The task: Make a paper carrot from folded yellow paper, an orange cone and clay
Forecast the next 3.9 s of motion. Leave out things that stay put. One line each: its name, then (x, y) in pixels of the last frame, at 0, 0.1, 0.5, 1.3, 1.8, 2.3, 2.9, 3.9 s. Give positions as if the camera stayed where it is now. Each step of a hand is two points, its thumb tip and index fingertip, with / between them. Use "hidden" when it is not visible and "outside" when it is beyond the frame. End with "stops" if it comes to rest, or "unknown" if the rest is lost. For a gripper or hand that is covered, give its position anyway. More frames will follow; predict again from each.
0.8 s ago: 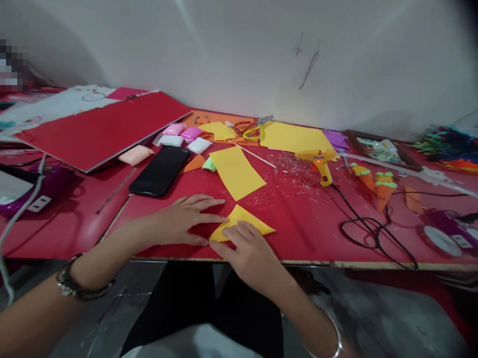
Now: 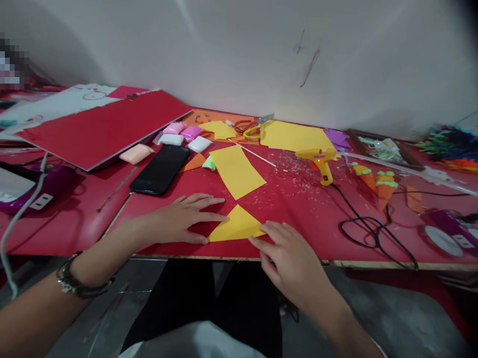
folded yellow paper: (238, 226) (238, 226) (240, 226) (236, 222) (183, 215) (245, 219) (251, 211) (243, 217)
left hand: (206, 238)/(227, 219) (206, 238)/(227, 219) (205, 238)/(228, 219) (222, 246)/(230, 216) (251, 214)/(246, 217) (230, 204)/(231, 208) (199, 184)/(202, 186) (235, 207)/(224, 213)
right hand: (265, 251)/(250, 238) (270, 251)/(257, 238) (285, 246)/(274, 238) (268, 226)/(259, 223) (262, 217)/(257, 220) (280, 206)/(283, 222) (285, 199)/(287, 211) (270, 205)/(266, 208)

